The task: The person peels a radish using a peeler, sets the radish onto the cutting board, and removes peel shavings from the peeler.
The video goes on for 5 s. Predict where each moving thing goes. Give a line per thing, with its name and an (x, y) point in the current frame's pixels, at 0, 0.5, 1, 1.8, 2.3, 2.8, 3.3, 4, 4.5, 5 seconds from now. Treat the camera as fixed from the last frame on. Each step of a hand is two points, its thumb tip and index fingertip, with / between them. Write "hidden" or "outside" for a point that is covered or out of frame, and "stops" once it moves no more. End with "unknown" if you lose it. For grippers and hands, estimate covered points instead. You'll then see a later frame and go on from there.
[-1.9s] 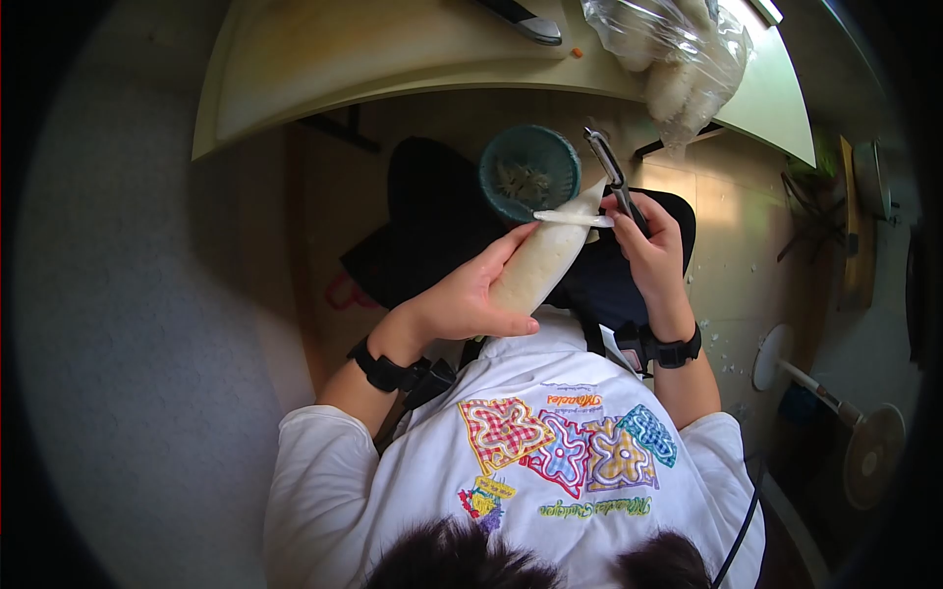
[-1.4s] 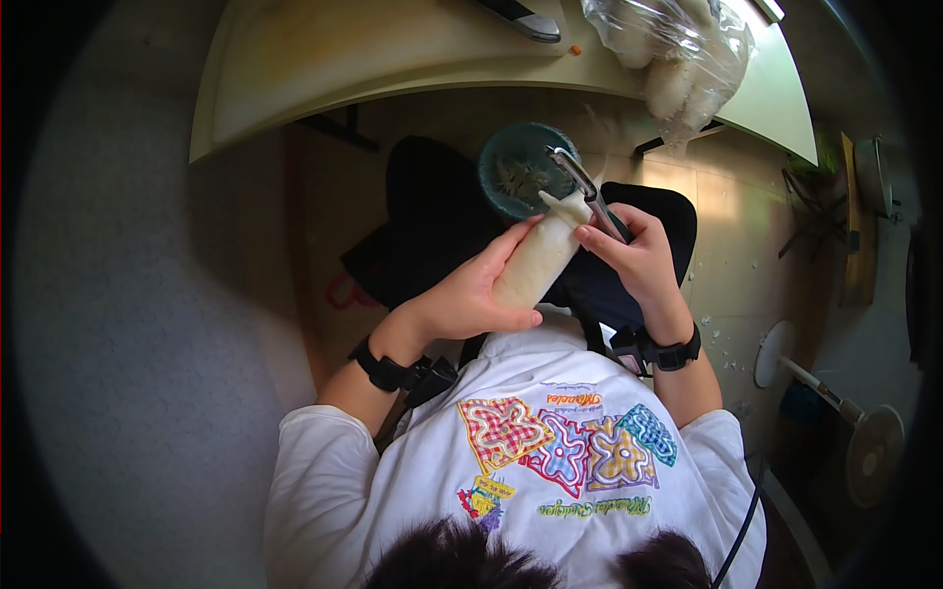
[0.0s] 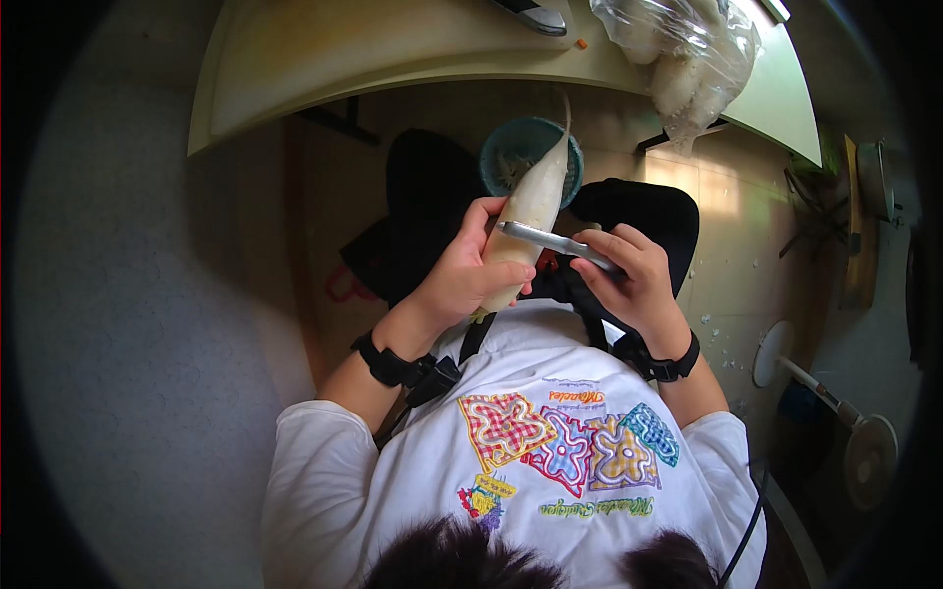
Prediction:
white radish: (523, 219) (525, 229) (526, 226) (534, 235) (532, 230) (531, 231) (538, 244) (539, 233) stops
metal vegetable peeler: (561, 244) (569, 233) (569, 229) (628, 186) (564, 248) (568, 238) (607, 191) (633, 178) (570, 250) (560, 255)
left hand: (533, 268)/(518, 207) (532, 271)/(523, 214) (533, 266)/(521, 214) (538, 279)/(533, 222) (534, 273)/(528, 218) (534, 272)/(525, 221) (541, 290)/(538, 233) (528, 269)/(535, 214) (534, 272)/(523, 205) (534, 267)/(521, 206)
right hand: (575, 266)/(581, 240) (582, 253)/(588, 229) (580, 249)/(587, 225) (635, 215)/(634, 206) (582, 267)/(585, 245) (583, 255)/(589, 234) (617, 214)/(625, 204) (645, 195)/(631, 204) (588, 268)/(596, 247) (578, 273)/(583, 252)

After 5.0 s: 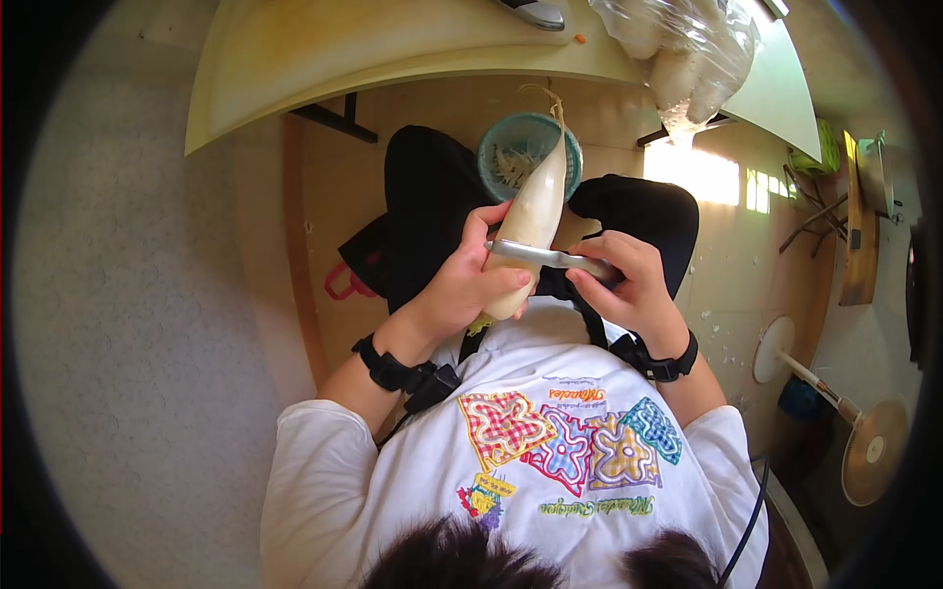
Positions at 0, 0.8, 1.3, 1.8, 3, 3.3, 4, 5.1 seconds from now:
white radish: (528, 231) (527, 228) (532, 232) (530, 220) (530, 200) (529, 202) (532, 208) (537, 207)
metal vegetable peeler: (554, 258) (582, 219) (591, 196) (557, 255) (561, 241) (548, 253) (593, 212) (555, 260)
left hand: (527, 270)/(514, 207) (532, 282)/(517, 205) (541, 284)/(530, 228) (536, 275)/(519, 226) (517, 256)/(495, 205) (518, 259)/(496, 204) (529, 257)/(511, 194) (530, 261)/(511, 199)
right hand: (573, 276)/(578, 254) (599, 230)/(604, 213) (606, 216)/(614, 202) (578, 274)/(584, 255) (579, 261)/(587, 245) (567, 272)/(576, 252) (610, 241)/(617, 223) (575, 280)/(582, 258)

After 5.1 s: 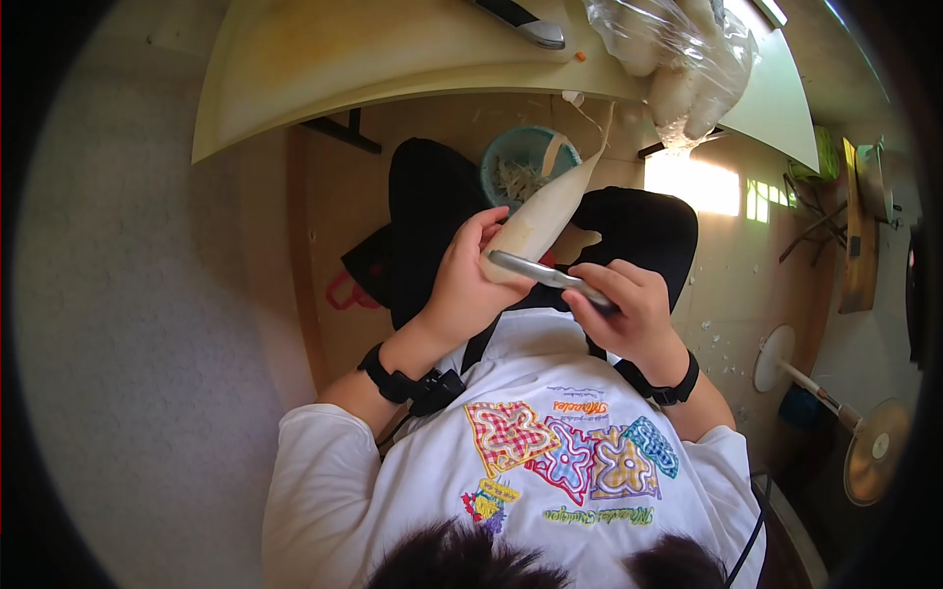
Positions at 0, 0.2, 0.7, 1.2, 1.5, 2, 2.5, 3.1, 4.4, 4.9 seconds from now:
white radish: (535, 224) (531, 221) (530, 226) (526, 222) (542, 242) (522, 241) (521, 185) (512, 228) (528, 263) (535, 277)
metal vegetable peeler: (553, 277) (546, 281) (632, 181) (544, 277) (676, 205) (618, 240) (619, 254) (578, 253) (578, 238) (613, 205)
left hand: (528, 278)/(509, 216) (525, 280)/(509, 220) (513, 278)/(500, 223) (516, 271)/(500, 220) (506, 279)/(517, 220) (495, 275)/(509, 169) (464, 158)/(529, 144) (484, 178)/(537, 198) (507, 212)/(557, 254) (518, 226)/(558, 257)
right hand: (572, 296)/(578, 275) (564, 298)/(570, 278) (636, 209)/(649, 197) (566, 294)/(570, 275) (612, 240)/(651, 233) (576, 278)/(581, 246) (555, 266)/(600, 274) (591, 272)/(597, 252) (600, 255)/(598, 234) (618, 224)/(623, 209)

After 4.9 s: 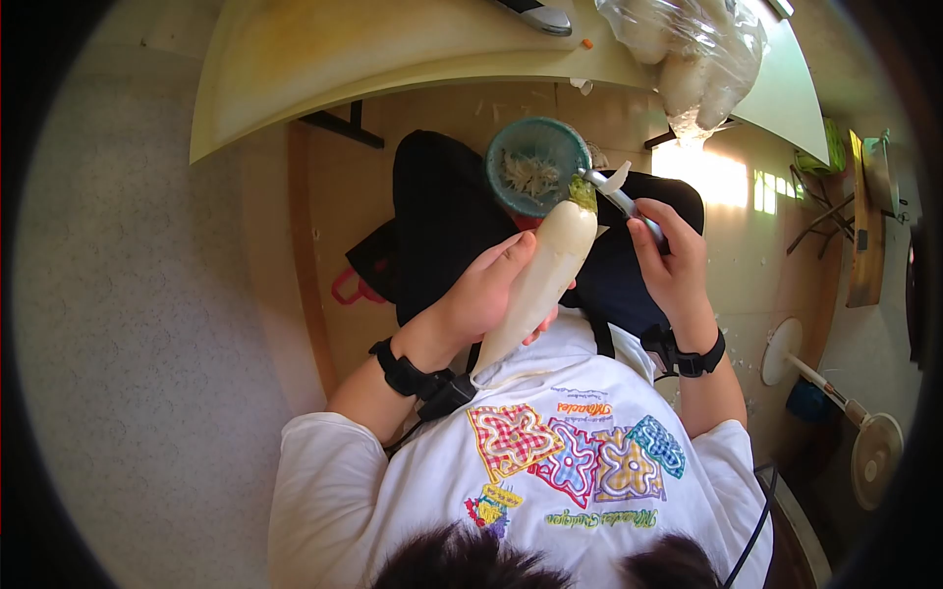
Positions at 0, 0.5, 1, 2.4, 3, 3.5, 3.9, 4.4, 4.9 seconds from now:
white radish: (542, 280) (534, 267) (533, 262) (554, 296) (534, 260) (531, 260) (535, 272) (536, 262) (534, 253)
metal vegetable peeler: (623, 202) (620, 215) (567, 275) (614, 196) (578, 273) (574, 279) (601, 224) (585, 257) (586, 246)
left hand: (524, 226)/(566, 257) (511, 213)/(566, 254) (504, 215)/(551, 228) (532, 251)/(575, 251) (505, 217)/(554, 229) (503, 214)/(543, 210) (513, 225)/(548, 219) (513, 223)/(551, 223) (511, 215)/(551, 207)
right hand: (629, 222)/(634, 206) (631, 241)/(629, 232) (579, 292)/(582, 269) (626, 218)/(623, 216) (590, 287)/(597, 265) (587, 292)/(591, 271) (610, 243)/(615, 227) (596, 271)/(603, 256) (598, 261)/(607, 243)

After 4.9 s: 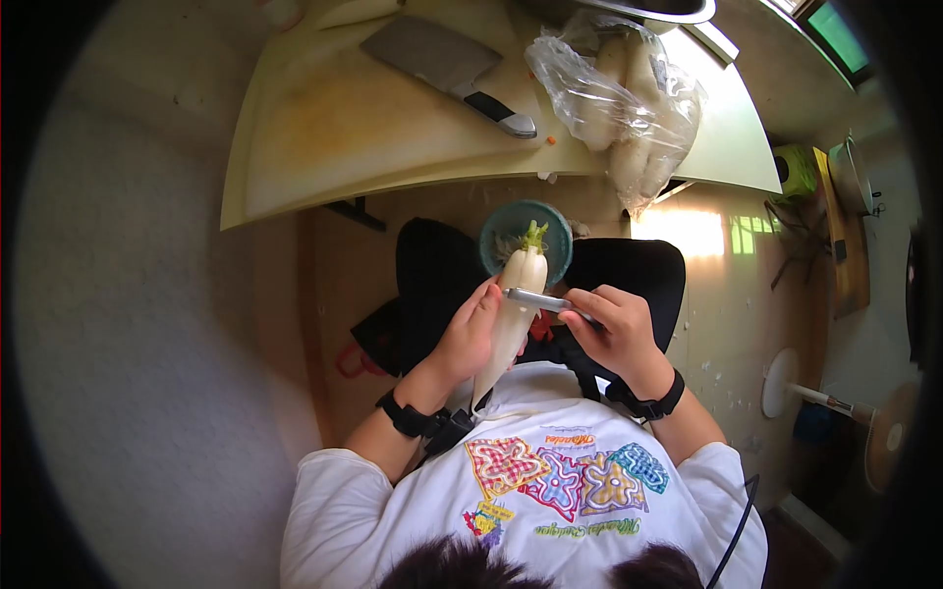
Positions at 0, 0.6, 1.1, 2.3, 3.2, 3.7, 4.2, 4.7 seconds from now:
metal vegetable peeler: (553, 303) (559, 287) (562, 293) (537, 313) (587, 258) (572, 299) (566, 275) (591, 259)
left hand: (493, 284)/(525, 276) (496, 285)/(528, 279) (498, 292)/(529, 280) (485, 285)/(513, 276) (504, 300)/(536, 289) (493, 282)/(524, 281) (498, 295)/(526, 288) (498, 296)/(528, 283)
right hand: (563, 314)/(569, 299) (571, 301)/(578, 287) (573, 305)/(581, 293) (554, 324)/(556, 306) (590, 266)/(599, 260) (579, 314)/(584, 299) (573, 289)/(579, 278) (598, 270)/(599, 270)

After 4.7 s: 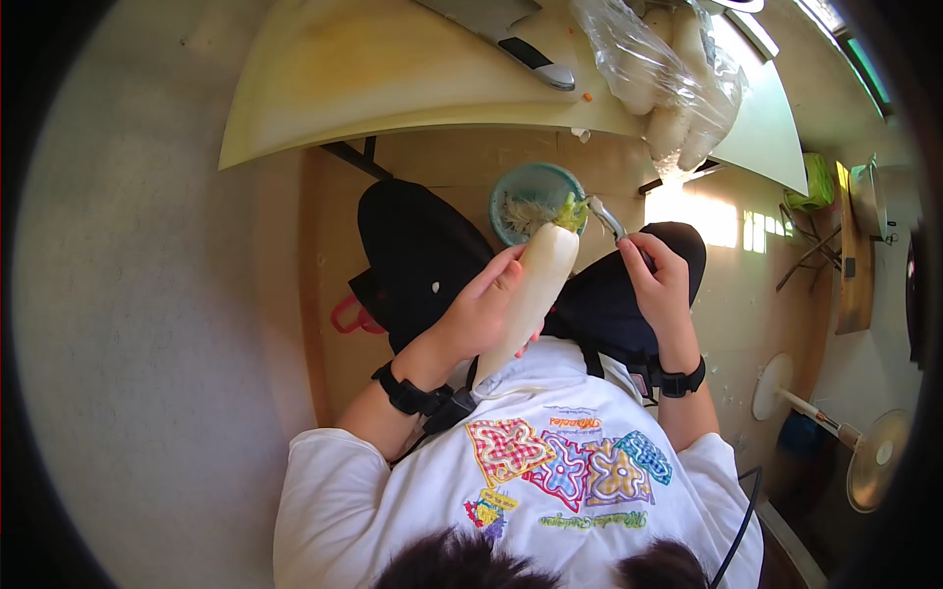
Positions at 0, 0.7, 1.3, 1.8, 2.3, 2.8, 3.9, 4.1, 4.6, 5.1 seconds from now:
white radish: (532, 292) (506, 258) (519, 232) (507, 225) (393, 56) (402, 43) (421, 46) stops
metal vegetable peeler: (617, 231) (584, 251) (577, 240) (582, 241) (615, 230) (621, 232) (607, 220) stops
left hand: (515, 260)/(547, 250) (532, 262)/(513, 219) (555, 240)/(532, 199) (540, 233)/(520, 179) (415, 26)/(376, 5) (446, 24)/outside (554, 231)/(544, 224) (572, 215)/(569, 207) (583, 236)/(579, 230) (576, 232)/(575, 227)
right hand: (624, 244)/(623, 245) (597, 270)/(597, 267) (586, 271)/(589, 258) (592, 272)/(594, 259) (623, 264)/(623, 254) (626, 264)/(629, 250) (617, 254)/(609, 249) stops

